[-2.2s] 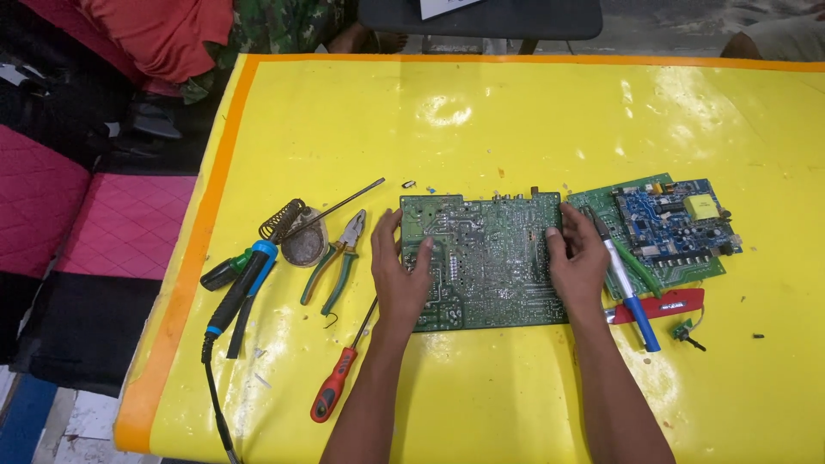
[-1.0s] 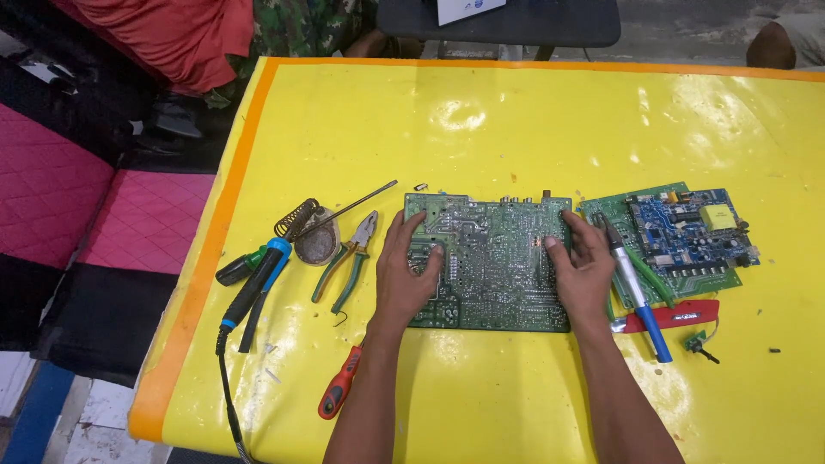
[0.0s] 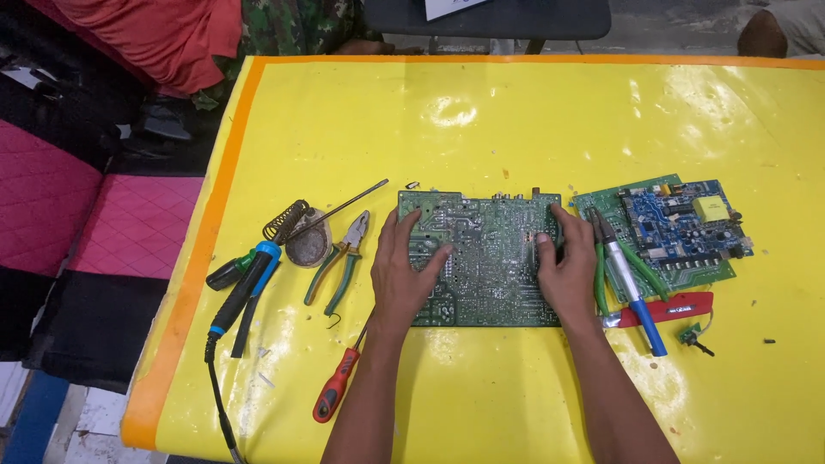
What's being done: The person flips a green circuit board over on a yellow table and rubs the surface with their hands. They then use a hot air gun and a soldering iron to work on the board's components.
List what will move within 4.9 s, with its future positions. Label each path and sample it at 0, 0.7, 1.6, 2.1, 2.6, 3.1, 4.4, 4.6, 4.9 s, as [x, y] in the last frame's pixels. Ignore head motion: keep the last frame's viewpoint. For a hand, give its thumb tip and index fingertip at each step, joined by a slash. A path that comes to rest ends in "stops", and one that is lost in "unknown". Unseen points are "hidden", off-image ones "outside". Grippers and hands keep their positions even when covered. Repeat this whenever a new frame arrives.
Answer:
left hand: [451, 249]/[418, 212] [479, 270]/[448, 215] [472, 280]/[463, 231] [472, 289]/[463, 232] [474, 290]/[464, 231] [488, 298]/[486, 266] [485, 284]/[482, 253] [491, 279]/[476, 234] [487, 279]/[477, 250]
right hand: [543, 237]/[554, 207] [496, 256]/[522, 216] [500, 284]/[502, 235] [517, 284]/[519, 231] [511, 278]/[510, 239] [491, 292]/[494, 255] [499, 268]/[503, 248] [502, 261]/[512, 228] [494, 260]/[502, 228]

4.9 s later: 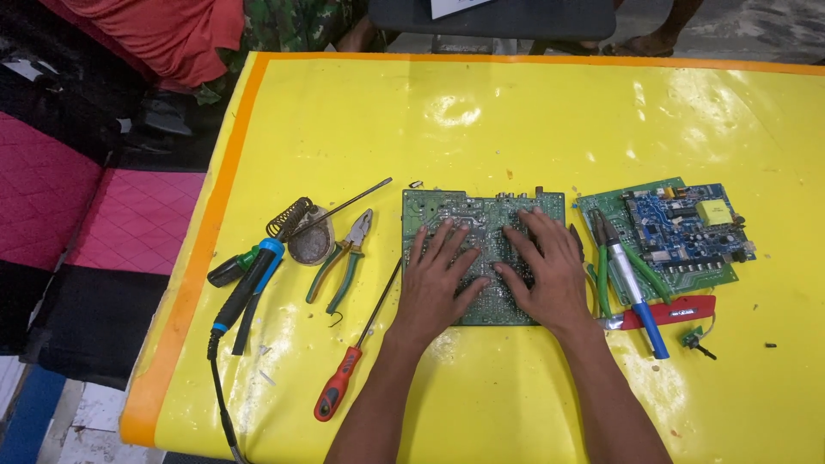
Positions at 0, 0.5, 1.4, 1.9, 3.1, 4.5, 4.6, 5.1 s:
blue and black soldering iron: [253, 280] [253, 280] [253, 280] [253, 280] [253, 280] [267, 361] [306, 357] [400, 311]
left hand: [489, 279]/[479, 249] [490, 276]/[484, 249] [449, 263]/[454, 233] [447, 258]/[441, 233] [304, 286]/[277, 299] [266, 362]/[254, 358] [312, 351]/[302, 347] [413, 293]/[406, 297]
right hand: [496, 260]/[504, 227] [495, 260]/[502, 236] [512, 252]/[525, 230] [484, 268]/[494, 238] [473, 289]/[472, 254] stops

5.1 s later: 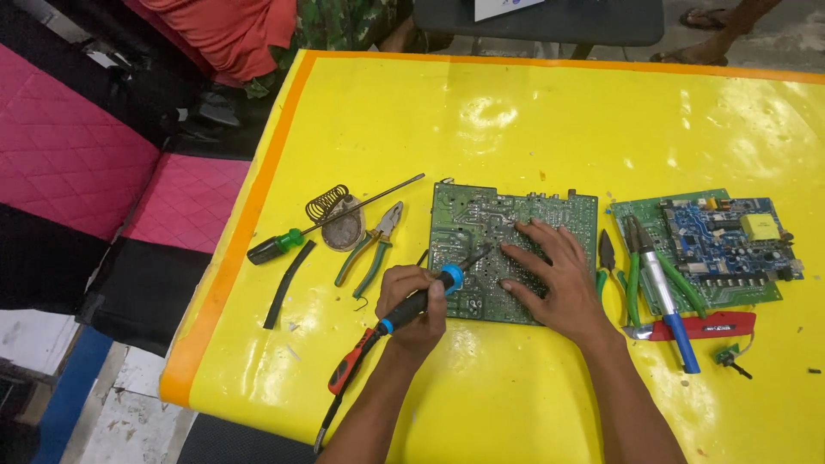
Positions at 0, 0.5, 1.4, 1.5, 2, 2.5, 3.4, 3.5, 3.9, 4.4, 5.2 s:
blue and black soldering iron: [425, 298] [416, 304] [417, 309] [416, 308] [422, 310] [424, 309] [423, 314] [423, 314] [425, 313] [435, 319] [433, 321]
silver and blue desoldering pump: [666, 303] [666, 303] [661, 293] [666, 295] [711, 305] [767, 293] [735, 282] [730, 280] [681, 273] [652, 287] [618, 286]
left hand: [438, 281]/[431, 285] [442, 287]/[424, 293] [433, 293]/[421, 292] [433, 293]/[420, 291] [439, 294]/[424, 293] [443, 297]/[429, 294] [443, 300]/[427, 298] [444, 301]/[429, 299] [444, 300]/[428, 300] [460, 309]/[441, 305] [461, 308]/[441, 309]
right hand: [502, 282]/[499, 248] [557, 248]/[555, 233] [650, 294]/[662, 265] [654, 292]/[668, 265] [716, 283]/[707, 255] [724, 289]/[749, 246] [703, 255]/[705, 227] [690, 247]/[693, 227] [641, 241]/[651, 223] [660, 272]/[645, 249] [574, 260]/[580, 251]

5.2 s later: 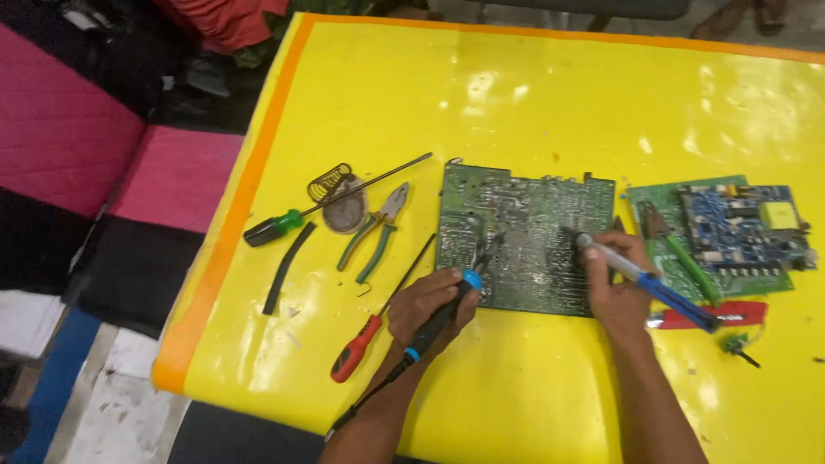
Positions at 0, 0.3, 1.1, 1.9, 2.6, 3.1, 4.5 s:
blue and black soldering iron: [447, 309] [449, 306] [442, 309] [451, 310] [455, 309] [456, 310] [472, 310]
silver and blue desoldering pump: [638, 275] [613, 292] [614, 296] [605, 302] [611, 304] [617, 296] [614, 286]
left hand: [478, 296]/[455, 297] [486, 294]/[457, 294] [461, 287]/[449, 290] [473, 289]/[459, 292] [475, 287]/[461, 289] [477, 293]/[463, 296] [500, 290]/[482, 298]
right hand: [591, 247]/[598, 237] [573, 256]/[580, 246] [577, 259]/[583, 250] [568, 263]/[571, 256] [574, 259]/[587, 257] [578, 261]/[586, 258] [570, 253]/[576, 245]

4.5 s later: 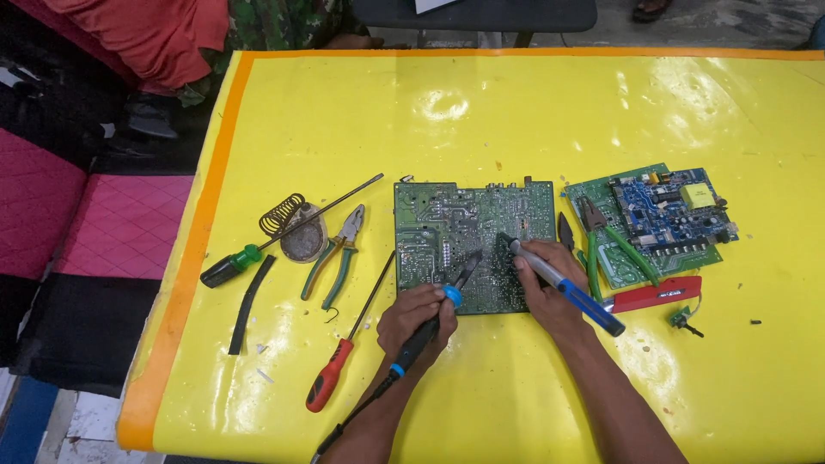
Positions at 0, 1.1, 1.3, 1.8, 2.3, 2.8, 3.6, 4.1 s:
blue and black soldering iron: [431, 324] [420, 306] [423, 297] [412, 293] [411, 295] [412, 294] [421, 297] [411, 295]
silver and blue desoldering pump: [559, 281] [553, 253] [558, 247] [555, 251] [555, 254] [562, 256] [570, 256] [584, 244]
left hand: [454, 301]/[438, 310] [439, 278]/[428, 292] [445, 267]/[434, 285] [431, 263]/[421, 283] [429, 265]/[422, 282] [428, 267]/[421, 279] [441, 270]/[431, 285] [431, 267]/[420, 283]
right hand: [517, 256]/[522, 247] [517, 231]/[519, 227] [520, 229]/[521, 226] [517, 231]/[519, 227] [512, 237]/[512, 233] [523, 233]/[527, 228] [527, 233]/[529, 231] [540, 228]/[543, 230]

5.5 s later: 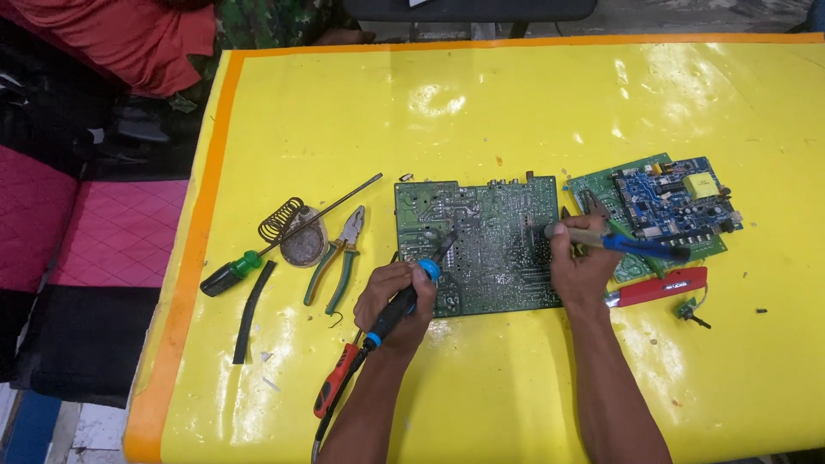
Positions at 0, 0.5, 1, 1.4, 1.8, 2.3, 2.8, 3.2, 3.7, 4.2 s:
blue and black soldering iron: [406, 296] [422, 300] [426, 302] [432, 304] [441, 310] [439, 310] [441, 310] [443, 310] [432, 303] [430, 304]
silver and blue desoldering pump: [603, 240] [580, 244] [570, 251] [578, 247] [584, 247] [577, 248] [576, 251] [576, 248] [580, 247] [571, 248]
left hand: [421, 267]/[414, 282] [439, 272]/[432, 291] [445, 274]/[436, 289] [453, 276]/[444, 291] [464, 282]/[455, 295] [461, 282]/[451, 291] [470, 279]/[456, 290] [472, 283]/[459, 292] [452, 276]/[441, 287] [451, 275]/[438, 289]
right hand: [556, 221]/[555, 224] [532, 233]/[532, 235] [524, 233]/[525, 231] [528, 235]/[530, 237] [532, 236]/[536, 237] [529, 235]/[534, 236] [531, 229]/[535, 226] [535, 226]/[535, 226] [539, 224]/[542, 223] [532, 221]/[539, 215]

